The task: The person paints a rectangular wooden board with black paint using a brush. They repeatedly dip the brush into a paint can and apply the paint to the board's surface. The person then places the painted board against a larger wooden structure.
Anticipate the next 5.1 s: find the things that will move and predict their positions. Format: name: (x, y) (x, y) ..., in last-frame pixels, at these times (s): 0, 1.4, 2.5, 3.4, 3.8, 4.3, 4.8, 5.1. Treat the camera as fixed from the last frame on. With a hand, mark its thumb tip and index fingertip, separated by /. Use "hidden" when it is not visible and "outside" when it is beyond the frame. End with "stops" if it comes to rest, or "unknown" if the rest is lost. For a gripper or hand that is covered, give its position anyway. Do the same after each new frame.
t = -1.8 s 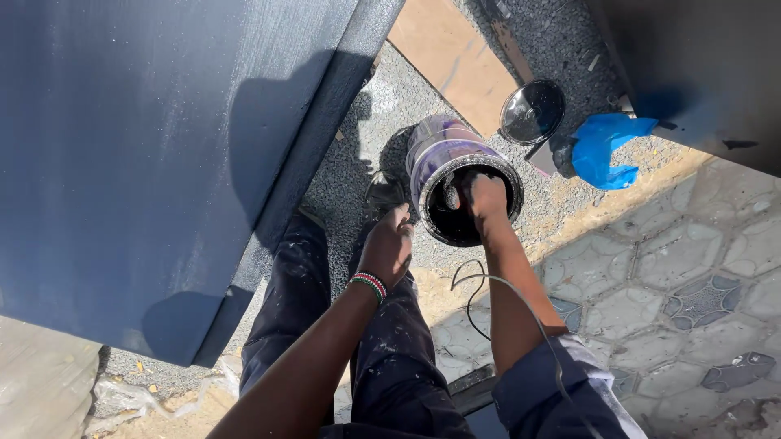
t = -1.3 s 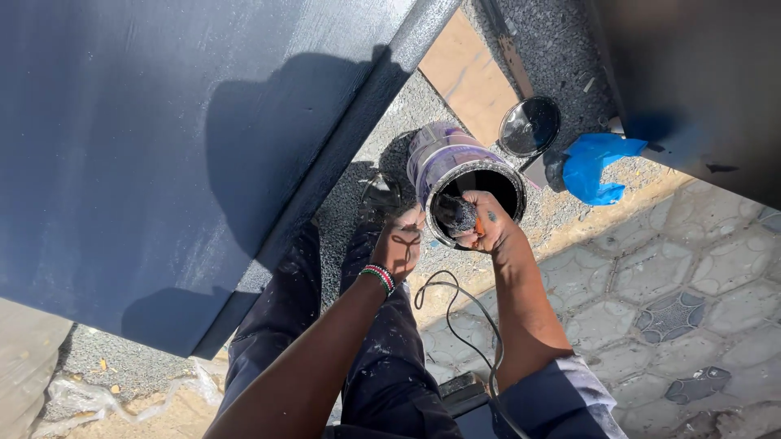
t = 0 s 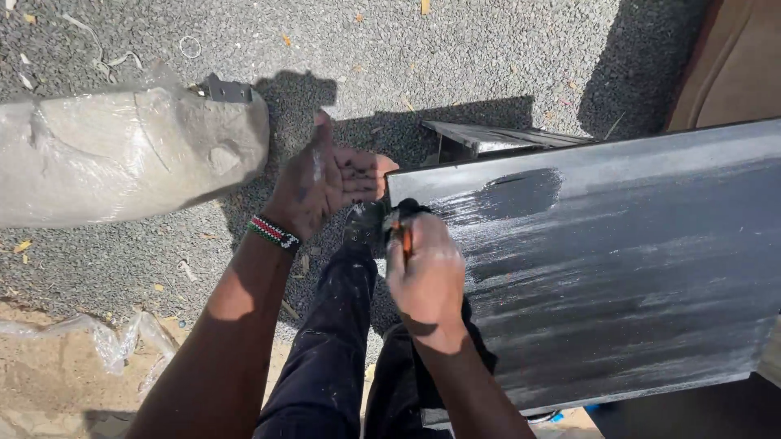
orange cloth paint dauber with black tip: (404, 229) (504, 184) hidden (636, 177) (422, 281) outside outside outside
left hand: (316, 118)/(385, 164) (379, 73)/(386, 141) (619, 59)/(595, 141) (653, 65)/(613, 120) (641, 142)/(588, 130) outside/(474, 433) outside outside
right hand: (419, 238)/(425, 235) (511, 193)/(513, 195) (646, 163)/(644, 159) (625, 189)/(638, 195) (418, 285)/(430, 292) outside outside outside

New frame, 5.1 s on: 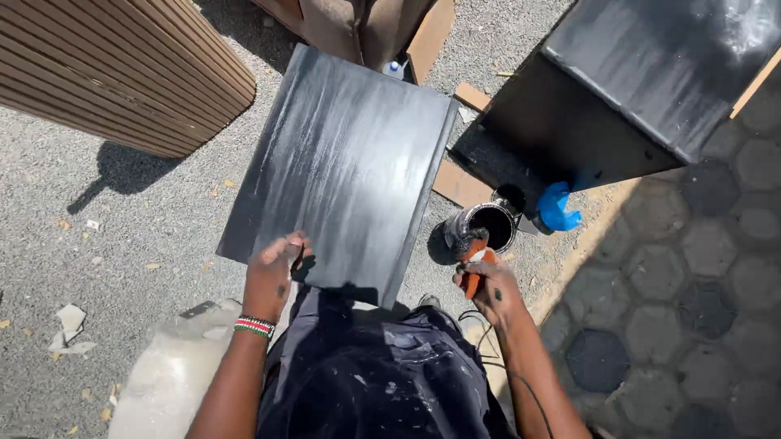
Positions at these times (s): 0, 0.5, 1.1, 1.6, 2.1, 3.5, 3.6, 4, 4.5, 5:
black painted rectangular board: (344, 173) (351, 175) (393, 181) (566, 409) outside outside outside outside outside outside
orange cloth paint dauber with black tip: (476, 254) (437, 224) (500, 266) outside outside outside outside outside outside outside
left hand: (298, 240)/(302, 234) (249, 136)/(252, 154) (288, 128)/(312, 160) (438, 280)/(454, 317) (566, 426)/(540, 428) outside outside outside outside outside
right hand: (463, 263)/(471, 247) (436, 217)/(437, 222) (500, 258)/(499, 259) outside outside outside outside outside outside outside

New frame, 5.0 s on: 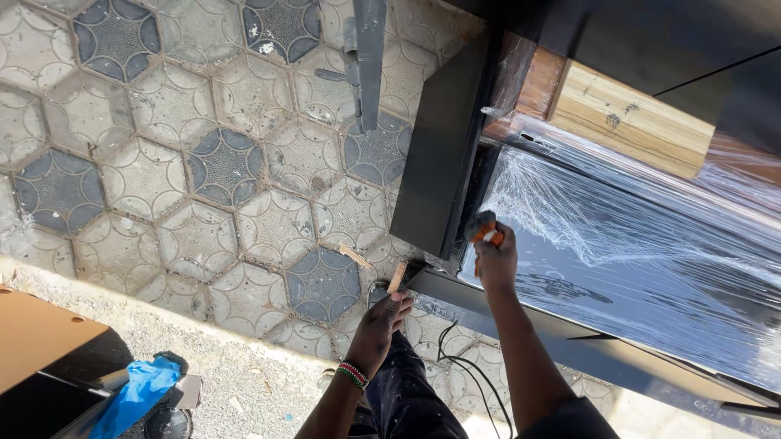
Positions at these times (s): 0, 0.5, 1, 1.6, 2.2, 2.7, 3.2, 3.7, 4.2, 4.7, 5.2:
black painted rectangular board: (444, 149) (444, 149) (444, 149) (444, 149) (451, 186) (445, 172) (442, 168) (447, 171) (443, 177) (438, 175) (436, 178)
orange cloth paint dauber with black tip: (486, 230) (458, 395) outside (511, 355) (492, 280) (467, 212) (452, 250) (453, 242) (457, 221) (479, 166) (451, 277)
left hand: (395, 296)/(411, 294) outside outside (429, 353)/(435, 353) (446, 267)/(456, 274) (439, 259)/(441, 267) (435, 260)/(439, 267) (437, 261)/(442, 268) (434, 261)/(439, 266) (434, 261)/(437, 267) (429, 257)/(430, 268)
right hand: (479, 245)/(490, 225) (466, 391)/(455, 379) outside (518, 342)/(516, 341) (502, 273)/(495, 259) (463, 210)/(466, 199) (451, 251)/(452, 247) (451, 234)/(453, 234) (453, 212)/(459, 214) (483, 163)/(476, 164) (450, 265)/(447, 265)

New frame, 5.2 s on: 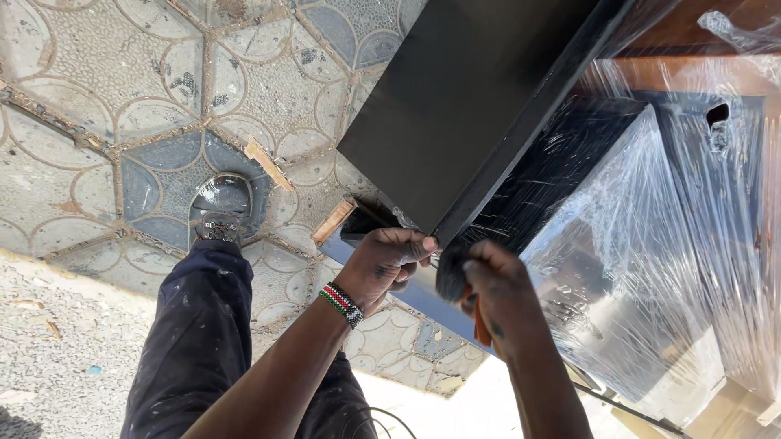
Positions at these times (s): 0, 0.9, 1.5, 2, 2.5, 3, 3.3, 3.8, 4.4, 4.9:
black painted rectangular board: (476, 98) (483, 134) stops
orange cloth paint dauber with black tip: (464, 287) (455, 313) (444, 312) (405, 231) (367, 204) (361, 205) (363, 227) (467, 373) outside outside
left hand: (438, 240)/(431, 258) (437, 261)/(454, 258) (414, 251)/(431, 243) (326, 222)/(338, 218) (305, 225)/(320, 221) (304, 224)/(317, 222) (300, 217)/(311, 216) (313, 294)/(302, 329) outside outside
right hand: (468, 265)/(462, 264) (454, 311)/(461, 302) (462, 298)/(457, 294) (394, 240)/(418, 222) (359, 211)/(381, 192) (358, 211)/(381, 195) (357, 233)/(378, 217) (484, 345)/(465, 355) outside unknown

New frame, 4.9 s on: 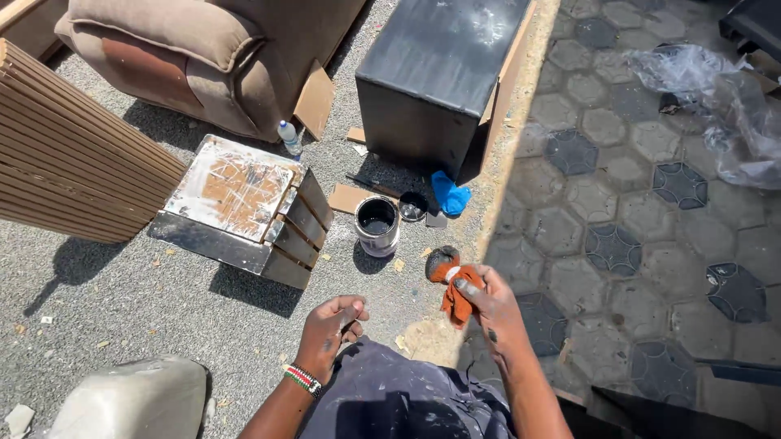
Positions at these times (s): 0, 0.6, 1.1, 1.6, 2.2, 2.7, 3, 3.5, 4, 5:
orange cloth paint dauber with black tip: (453, 277) (381, 223) (343, 194) (357, 193) (349, 210) (352, 195) (345, 198) (340, 210) (349, 219) (373, 202)
round metal paint can lid: (412, 206) (412, 206) (412, 206) (412, 206) (412, 206) (405, 212) (408, 193) (393, 219) (385, 235) (375, 216)
left hand: (366, 304)/(369, 305) (377, 214)/(397, 242) (352, 193)/(362, 199) (361, 198)/(363, 201) (354, 212)/(354, 215) (358, 196)/(358, 199) (350, 201)/(351, 201) (348, 208)/(348, 212) (356, 218)/(352, 222) (377, 199)/(376, 212)
right hand: (464, 286)/(465, 275) (394, 227)/(391, 223) (412, 170)/(415, 173) (410, 222)/(409, 222) (397, 231)/(393, 231) (396, 219)/(395, 218) (406, 188)/(406, 184) (399, 198)/(403, 193) (400, 218)/(402, 214) (390, 207)/(390, 209)

